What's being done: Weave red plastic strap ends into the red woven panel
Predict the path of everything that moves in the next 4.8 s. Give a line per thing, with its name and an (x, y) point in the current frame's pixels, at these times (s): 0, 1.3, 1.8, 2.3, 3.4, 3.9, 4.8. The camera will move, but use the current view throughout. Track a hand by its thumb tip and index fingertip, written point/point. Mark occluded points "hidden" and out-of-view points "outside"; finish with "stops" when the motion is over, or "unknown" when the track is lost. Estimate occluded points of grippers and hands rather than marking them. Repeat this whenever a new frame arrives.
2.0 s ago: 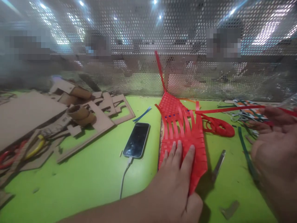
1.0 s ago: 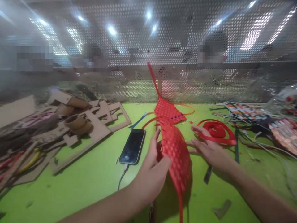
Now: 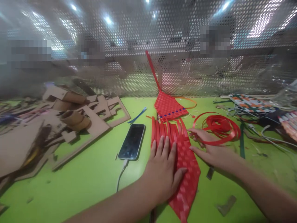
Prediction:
left hand: (187, 169)/(177, 145) (182, 163)/(165, 141) (183, 159)/(171, 138) (183, 159)/(171, 137) (166, 146)/(155, 141) (168, 150)/(165, 143) (171, 149)/(171, 141)
right hand: (191, 147)/(187, 129) (190, 150)/(184, 138) (189, 149)/(184, 136) (189, 149)/(185, 139) (190, 152)/(184, 139) (190, 155)/(186, 140) (190, 155)/(185, 144)

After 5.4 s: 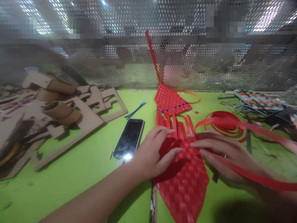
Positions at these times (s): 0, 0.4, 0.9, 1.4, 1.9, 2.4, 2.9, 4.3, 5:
left hand: (178, 149)/(175, 132) (172, 150)/(182, 152) (178, 149)/(177, 147) (182, 156)/(182, 151) (177, 156)/(184, 148) (185, 171)/(185, 151) stops
right hand: (203, 152)/(191, 146) (206, 151)/(205, 161) (210, 137)/(210, 121) (202, 149)/(194, 147) (198, 145)/(192, 144) (202, 130)/(199, 126) unknown

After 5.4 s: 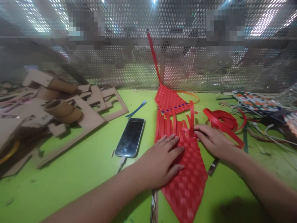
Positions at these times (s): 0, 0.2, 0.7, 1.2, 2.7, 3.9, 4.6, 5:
left hand: (185, 167)/(185, 149) (185, 167)/(185, 149) (185, 168)/(185, 149) (185, 168)/(185, 149) (183, 126)/(183, 126) (178, 135)/(180, 137) (175, 134)/(175, 136) (175, 131)/(175, 131)
right hand: (196, 131)/(191, 131) (195, 133)/(191, 134) (194, 137)/(184, 132) (194, 137)/(184, 134) (193, 140)/(183, 135) (192, 139)/(184, 133) (191, 139)/(185, 133) (193, 141)/(181, 135)

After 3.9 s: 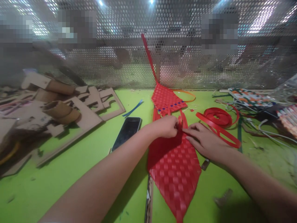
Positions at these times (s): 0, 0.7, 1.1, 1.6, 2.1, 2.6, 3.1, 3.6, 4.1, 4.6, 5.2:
left hand: (174, 132)/(176, 134) (171, 131)/(171, 133) (171, 129)/(171, 129) (176, 122)/(173, 128) (172, 130)/(171, 130) (170, 132)/(171, 133) (171, 131)/(171, 132) (170, 130)/(171, 131) (170, 131)/(172, 130) (169, 130)/(171, 133) (165, 132)/(168, 132)
right hand: (188, 136)/(180, 131) (187, 136)/(181, 130) (188, 138)/(177, 132) (188, 138)/(178, 134) (188, 138)/(177, 133) (188, 138)/(177, 133) (188, 138)/(177, 133) (188, 139)/(178, 133) (188, 139)/(178, 133) (188, 138)/(177, 133) (179, 136)/(179, 136)

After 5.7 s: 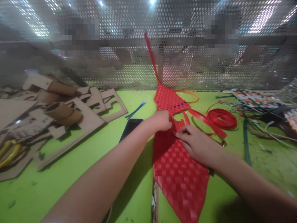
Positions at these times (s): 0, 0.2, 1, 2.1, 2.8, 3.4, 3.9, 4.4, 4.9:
left hand: (170, 126)/(170, 122) (171, 126)/(170, 123) (172, 126)/(171, 123) (168, 132)/(171, 135) (164, 133)/(169, 135) (160, 136)/(166, 136) (162, 135)/(165, 135) (165, 135)/(165, 137) (166, 135)/(165, 137)
right hand: (181, 140)/(174, 137) (181, 140)/(173, 136) (180, 139)/(175, 139) (180, 139)/(173, 136) (180, 138)/(174, 133) (181, 141)/(181, 133) (182, 145)/(185, 135) (182, 144)/(186, 137) (182, 144)/(186, 138)

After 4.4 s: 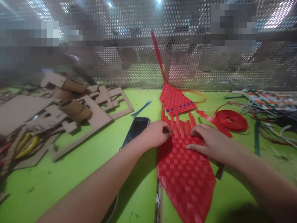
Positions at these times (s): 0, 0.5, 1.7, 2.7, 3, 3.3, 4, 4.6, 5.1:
left hand: (170, 135)/(170, 136) (171, 135)/(170, 137) (168, 127)/(168, 120) (173, 128)/(172, 125) (173, 123)/(173, 134) (175, 126)/(171, 135) (174, 127)/(173, 133) (174, 128)/(172, 133) (167, 128)/(170, 126)
right hand: (187, 144)/(192, 138) (187, 144)/(192, 139) (180, 147)/(174, 137) (180, 147)/(173, 138) (181, 148)/(175, 134) (181, 148)/(174, 135) (180, 149)/(173, 136) (185, 143)/(176, 130) (183, 145)/(174, 136)

